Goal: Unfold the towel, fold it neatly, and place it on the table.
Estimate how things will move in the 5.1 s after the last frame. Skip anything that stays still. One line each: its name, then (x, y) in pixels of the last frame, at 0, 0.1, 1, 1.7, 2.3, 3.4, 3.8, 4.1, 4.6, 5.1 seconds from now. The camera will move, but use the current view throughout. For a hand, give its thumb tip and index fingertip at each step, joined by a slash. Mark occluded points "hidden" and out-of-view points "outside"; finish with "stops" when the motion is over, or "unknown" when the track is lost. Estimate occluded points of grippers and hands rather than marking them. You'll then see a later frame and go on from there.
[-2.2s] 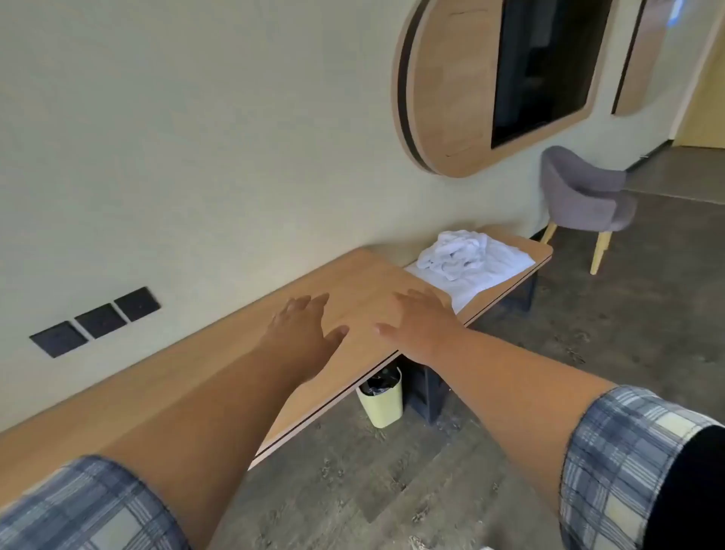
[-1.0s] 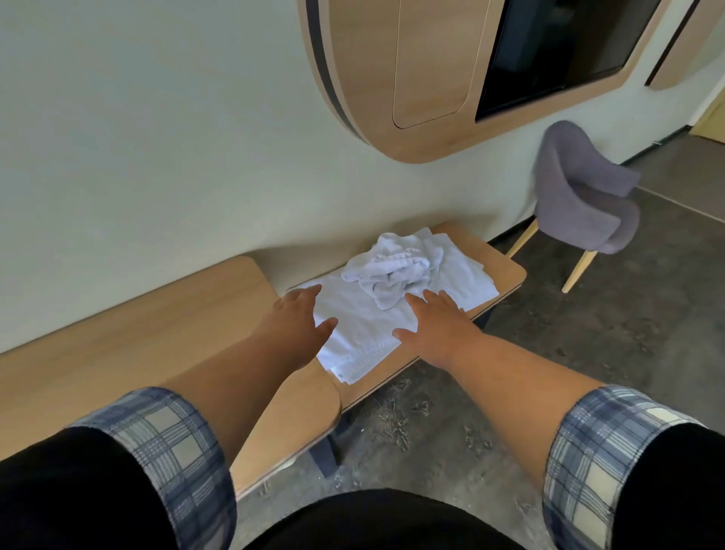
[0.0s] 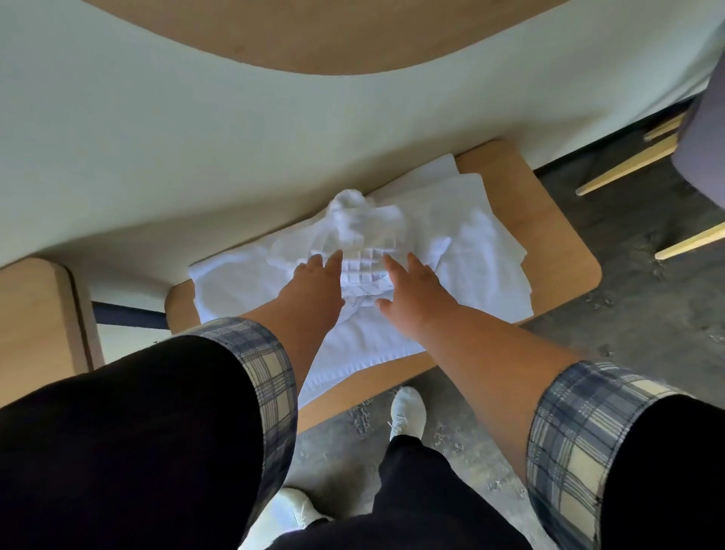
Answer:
white waffle-textured towel: (357, 247) (357, 247) (325, 237) (68, 338) outside outside outside outside outside outside
left hand: (340, 299)/(335, 246) (347, 291)/(344, 243) (329, 247)/(302, 216) outside unknown
right hand: (378, 295)/(388, 250) (381, 293)/(393, 248) (306, 210)/(314, 207) outside unknown

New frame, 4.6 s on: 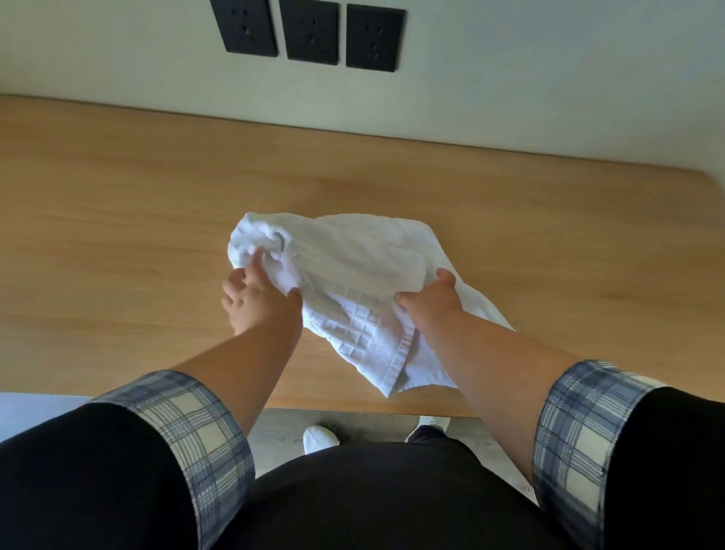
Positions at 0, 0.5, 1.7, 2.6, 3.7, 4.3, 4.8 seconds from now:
white waffle-textured towel: (362, 289) (366, 266) (317, 294) (342, 283) (184, 213) (247, 223) (211, 242)
left hand: (291, 293)/(254, 249) (278, 237)/(299, 254) (298, 353)/(300, 333) (384, 323)/(385, 313) (126, 232)/(154, 246) (65, 235)/(59, 222) (72, 319)/(92, 296)
right hand: (397, 294)/(433, 274) (305, 297)/(270, 289) (403, 281)/(423, 263) (428, 257)/(412, 261) (155, 98)/(178, 104) (171, 230)/(198, 220) (171, 197)/(212, 171)

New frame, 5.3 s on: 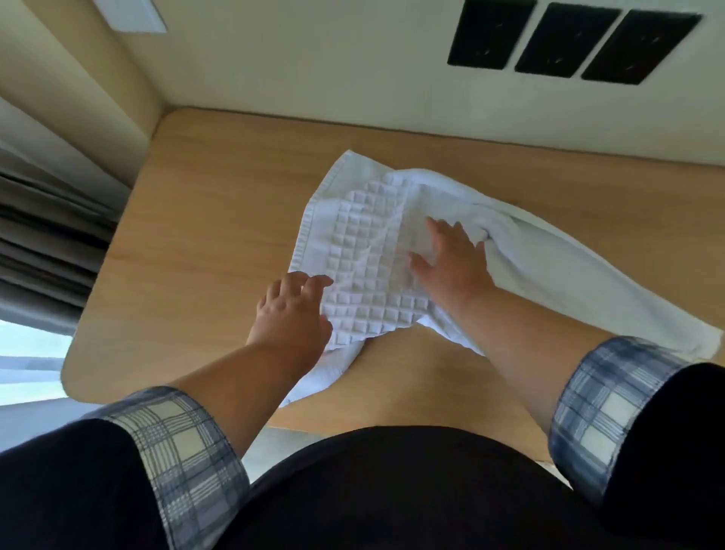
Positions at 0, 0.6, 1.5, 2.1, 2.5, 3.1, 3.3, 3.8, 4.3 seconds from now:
white waffle-textured towel: (487, 266) (482, 269) (659, 287) (678, 274) (660, 276) (684, 289) (677, 291) (635, 281) (708, 294)
left hand: (321, 311)/(324, 273) (542, 343)/(561, 319) outside outside (680, 320)/(685, 325) outside outside (666, 362)/(673, 313) outside
right hand: (409, 252)/(429, 217) (678, 371)/(700, 377) (704, 365)/(681, 353) outside outside outside outside outside outside

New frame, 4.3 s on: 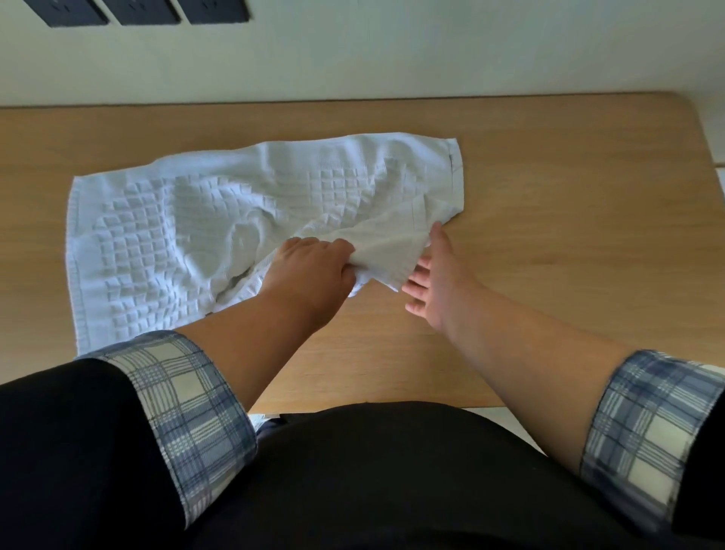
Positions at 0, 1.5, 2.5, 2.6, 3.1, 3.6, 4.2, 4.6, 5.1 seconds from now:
white waffle-textured towel: (266, 227) (300, 241) (193, 233) (197, 227) (184, 218) (214, 235) (215, 262) (171, 278) (146, 280)
left hand: (344, 262)/(342, 274) (168, 299)/(176, 275) (75, 177)/(77, 142) (106, 169)/(101, 133) (111, 216)/(118, 189) (136, 341)/(151, 319) (101, 354)/(115, 336) (69, 374)/(110, 352) (81, 403)/(98, 374)
right hand: (428, 223)/(407, 260) (201, 287)/(199, 255) (101, 262)/(123, 215) (95, 260)/(124, 215) (130, 243)/(133, 223) (183, 365)/(186, 321) (190, 329)/(198, 331) (204, 362)/(215, 365) (192, 371)/(198, 378)

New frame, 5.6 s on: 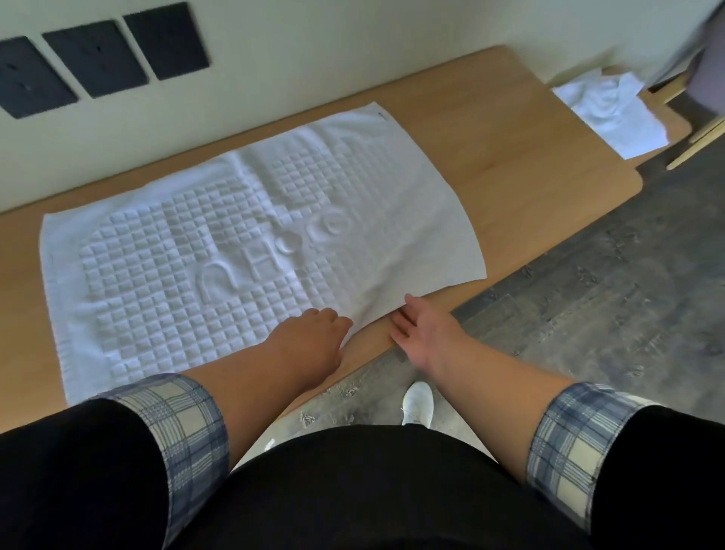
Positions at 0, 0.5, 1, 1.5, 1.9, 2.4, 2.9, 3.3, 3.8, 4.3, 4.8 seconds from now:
white waffle-textured towel: (272, 255) (313, 239) (334, 228) (334, 228) (315, 224) (315, 224) (315, 224) (338, 211) (332, 220) (323, 226) (313, 236)
left hand: (342, 343)/(351, 317) (438, 298)/(436, 275) (470, 276)/(464, 273) (473, 286)/(477, 274) (432, 222)/(436, 209) (405, 149)/(391, 126) (432, 195)/(419, 171) (477, 224)/(453, 202) (449, 208)/(432, 200) (443, 201)/(439, 201) (481, 244)/(451, 214)
right hand: (400, 299)/(396, 297) (491, 262)/(490, 262) (490, 257)/(495, 266) (482, 268)/(464, 250) (442, 227)/(429, 208) (413, 214)/(422, 186) (451, 248)/(450, 217) (468, 186)/(469, 174) (433, 171)/(420, 161) (408, 139)/(394, 128) (416, 158)/(414, 136)

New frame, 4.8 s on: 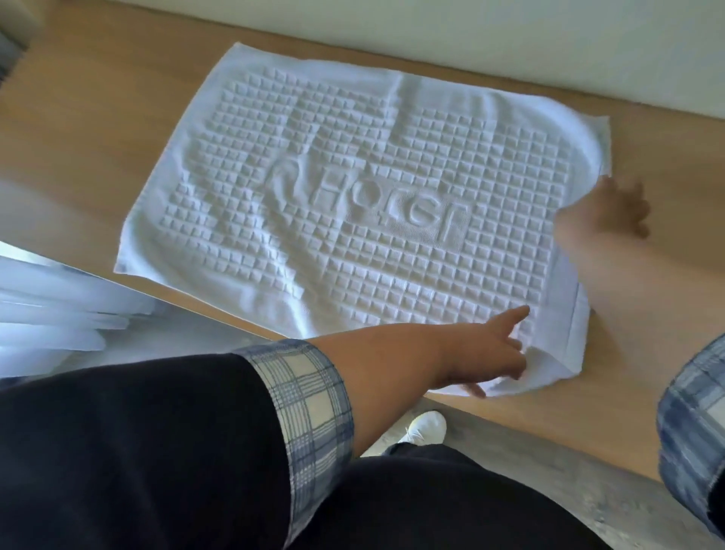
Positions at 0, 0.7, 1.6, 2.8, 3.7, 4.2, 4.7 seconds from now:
white waffle-textured towel: (368, 204) (328, 186) (328, 186) (328, 186) (389, 199) (380, 194) (353, 190)
left hand: (512, 373)/(526, 309) (200, 264)/(180, 223) (254, 101)/(248, 66) (405, 234)/(415, 190) (556, 366)/(510, 308) (534, 286)/(518, 260) (426, 248)/(485, 228)
right hand: (570, 216)/(599, 190) (246, 233)/(258, 198) (272, 196)/(298, 165) (479, 223)/(504, 205) (572, 226)/(589, 206) (551, 221)/(555, 209) (477, 135)/(505, 79)

